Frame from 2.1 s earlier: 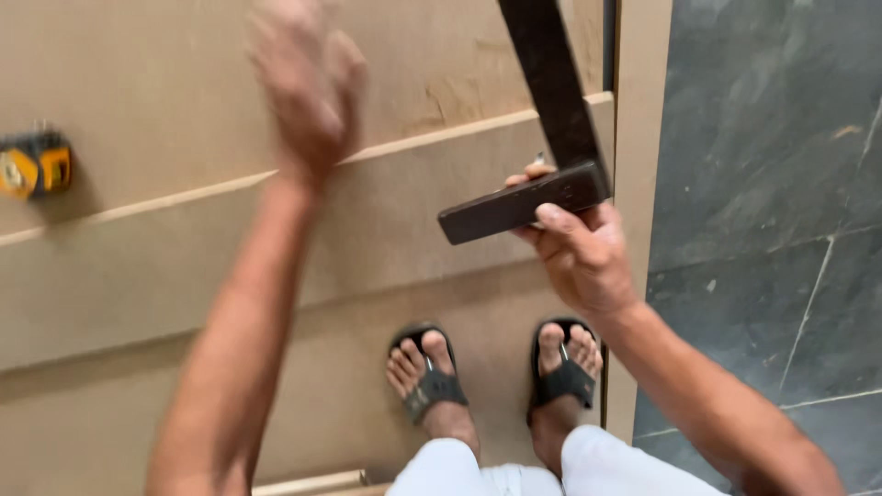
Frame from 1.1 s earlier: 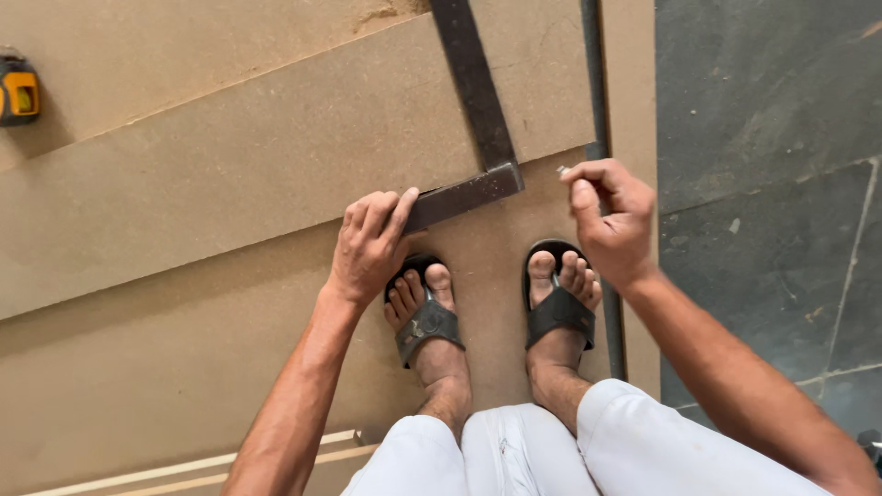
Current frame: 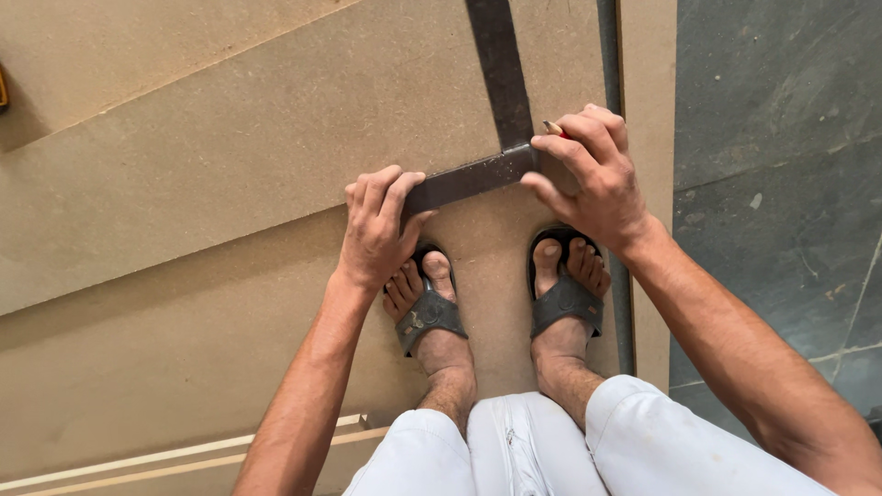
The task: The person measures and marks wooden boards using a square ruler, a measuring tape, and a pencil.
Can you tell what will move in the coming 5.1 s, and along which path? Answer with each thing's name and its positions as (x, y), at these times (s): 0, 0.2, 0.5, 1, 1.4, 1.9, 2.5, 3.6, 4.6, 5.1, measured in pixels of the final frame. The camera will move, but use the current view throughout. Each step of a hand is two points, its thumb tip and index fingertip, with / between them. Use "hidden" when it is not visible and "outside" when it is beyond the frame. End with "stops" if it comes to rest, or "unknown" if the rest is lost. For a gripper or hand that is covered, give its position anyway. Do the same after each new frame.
short red pencil: (558, 131) (553, 122) (561, 116) (551, 110) (533, 56) (538, 69) (545, 85) (534, 70) (534, 129) hidden
right hand: (525, 185)/(538, 143) (554, 145)/(542, 132) (560, 119)/(564, 110) (550, 112)/(552, 105) (540, 63)/(542, 62) outside/(553, 2) (549, 76)/(552, 83) (547, 77)/(544, 77) (534, 116)/(534, 107) (535, 87)/(538, 79)

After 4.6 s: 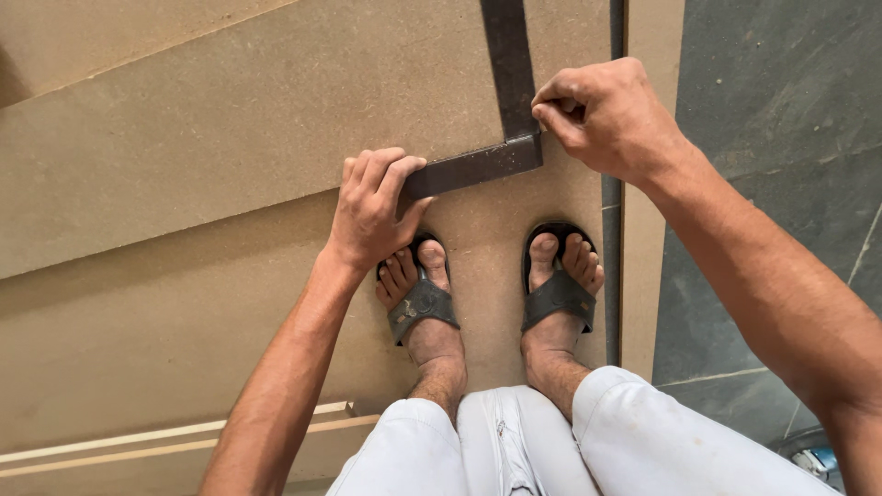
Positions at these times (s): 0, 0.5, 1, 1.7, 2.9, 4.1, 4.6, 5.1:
dark metal try square: (515, 96) (515, 91) (514, 80) (515, 88) (329, 57) (301, 58) stops
short red pencil: (540, 121) hidden hidden (539, 28) (622, 71) outside outside outside
left hand: (426, 198)/(419, 162) (425, 200)/(418, 163) (426, 200)/(420, 161) (427, 197)/(421, 160) (302, 188)/(268, 162) unknown
right hand: (541, 108)/(542, 99) (543, 79)/(547, 70) outside (539, 40)/(542, 46) (632, 75)/(640, 82) outside (481, 24)/outside outside

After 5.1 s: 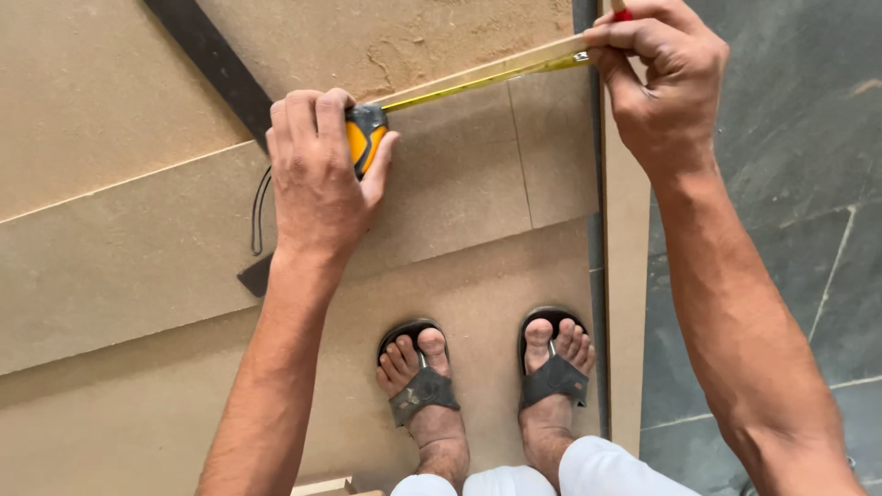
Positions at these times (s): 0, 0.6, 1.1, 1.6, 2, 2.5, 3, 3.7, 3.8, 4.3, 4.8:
dark metal try square: (237, 85) (237, 85) (237, 85) (237, 85) (237, 85) (237, 85) (237, 85) (310, 162) (301, 147) (207, 67) (239, 17)
yellow and black tape measure: (358, 138) (368, 127) (399, 197) (428, 281) (425, 280) (419, 280) (423, 306) (275, 288) (265, 271) (135, 154) (453, 380)
short red pencil: (622, 12) (614, 7) (618, 68) (623, 165) (625, 159) (623, 158) (617, 159) (666, 139) (662, 138) (664, 130) (466, 232)
left hand: (397, 140)/(351, 103) (388, 141)/(355, 104) (423, 207)/(416, 177) (446, 265)/(442, 238) (438, 254)/(437, 231) (438, 257)/(436, 231) (441, 270)/(424, 234) (324, 259)/(294, 222) (307, 236)/(280, 208) (178, 137)/(140, 85) (423, 262)/(418, 233)
right hand: (583, 52)/(574, 51) (581, 36)/(579, 25) (596, 99)/(591, 102) (595, 191)/(597, 184) (596, 184)/(598, 180) (595, 183)/(597, 178) (596, 190)/(597, 185) (617, 179)/(627, 156) (617, 176)/(625, 156) (623, 164)/(627, 148) (468, 269)/(456, 250)

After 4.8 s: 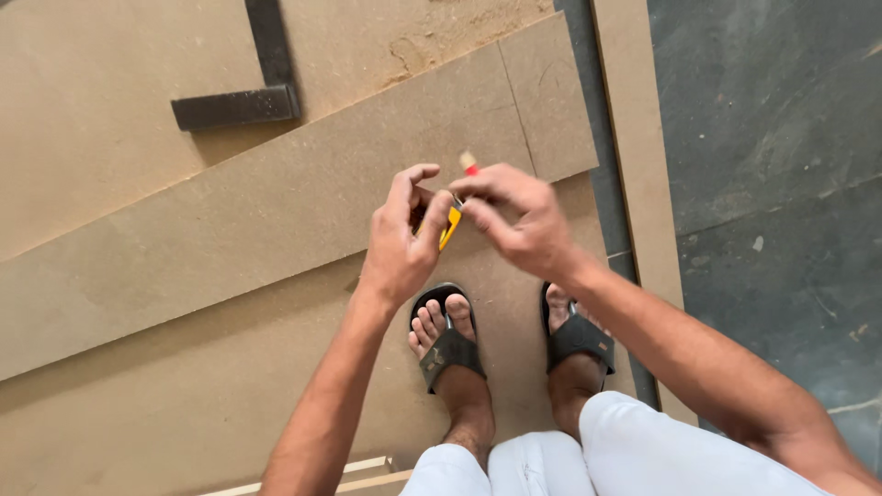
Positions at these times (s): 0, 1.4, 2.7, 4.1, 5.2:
yellow and black tape measure: (444, 222) (430, 14) (597, 222) (621, 199) (618, 198)
short red pencil: (470, 167) hidden (656, 218) (595, 101) (570, 119)
left hand: (434, 190)/(431, 173) outside (551, 52)/(535, 48) stops
right hand: (474, 200)/(463, 182) outside (612, 193)/(630, 207) (604, 107)/(603, 111) (565, 114)/(573, 120)

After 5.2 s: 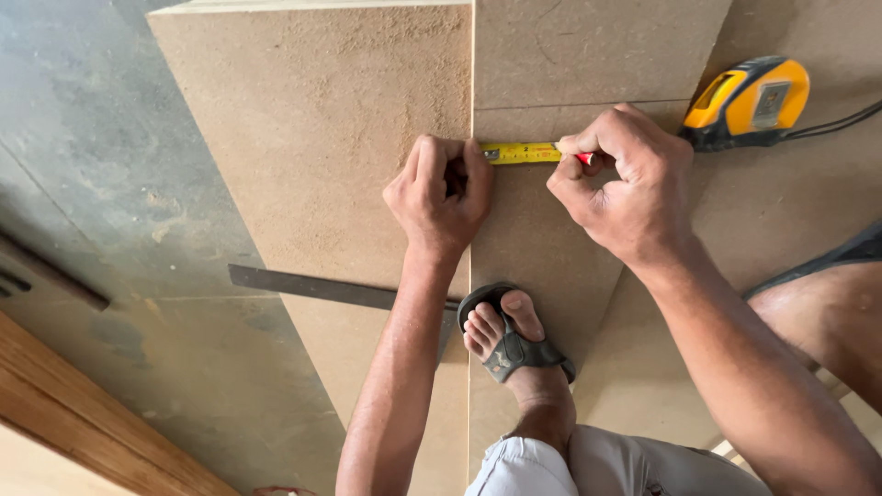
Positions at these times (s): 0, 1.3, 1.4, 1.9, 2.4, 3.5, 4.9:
dark metal try square: (358, 295) (358, 295) (358, 295) (358, 295) (358, 295) (358, 295) (376, 268)
yellow and black tape measure: (751, 102) (752, 104) (750, 103) (753, 102) (750, 105) (736, 208) (736, 208)
short red pencil: (579, 154) (589, 150) (588, 152) (589, 149) (588, 143) outside hidden
left hand: (470, 141)/(456, 165) (471, 139)/(457, 163) (471, 140)/(457, 165) (471, 139)/(459, 162) (470, 140)/(456, 164) (399, 328)/(362, 313) (449, 360)/(414, 341)
right hand: (566, 152)/(583, 157) (574, 144)/(591, 151) (574, 144)/(592, 155) (572, 144)/(589, 150) (577, 138)/(593, 147) (684, 113)/(754, 39) unknown

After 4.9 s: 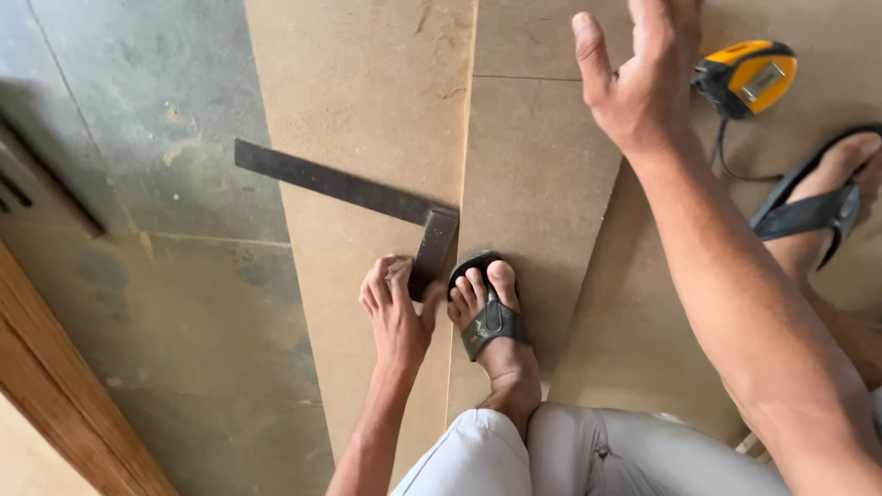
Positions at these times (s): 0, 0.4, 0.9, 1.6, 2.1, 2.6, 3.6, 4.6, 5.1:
dark metal try square: (375, 197) (355, 174) outside (519, 25) (448, 127) (456, 138) (491, 130) hidden hidden
short red pencil: hidden (617, 51) outside outside (481, 67) (492, 63) (583, 0) hidden hidden
left hand: (441, 290)/(407, 260) (416, 265)/(385, 250) (690, 275)/(631, 133) (503, 121)/(479, 53) (476, 134)/(458, 73) (476, 119)/(472, 60) (477, 153)/(475, 94) unknown

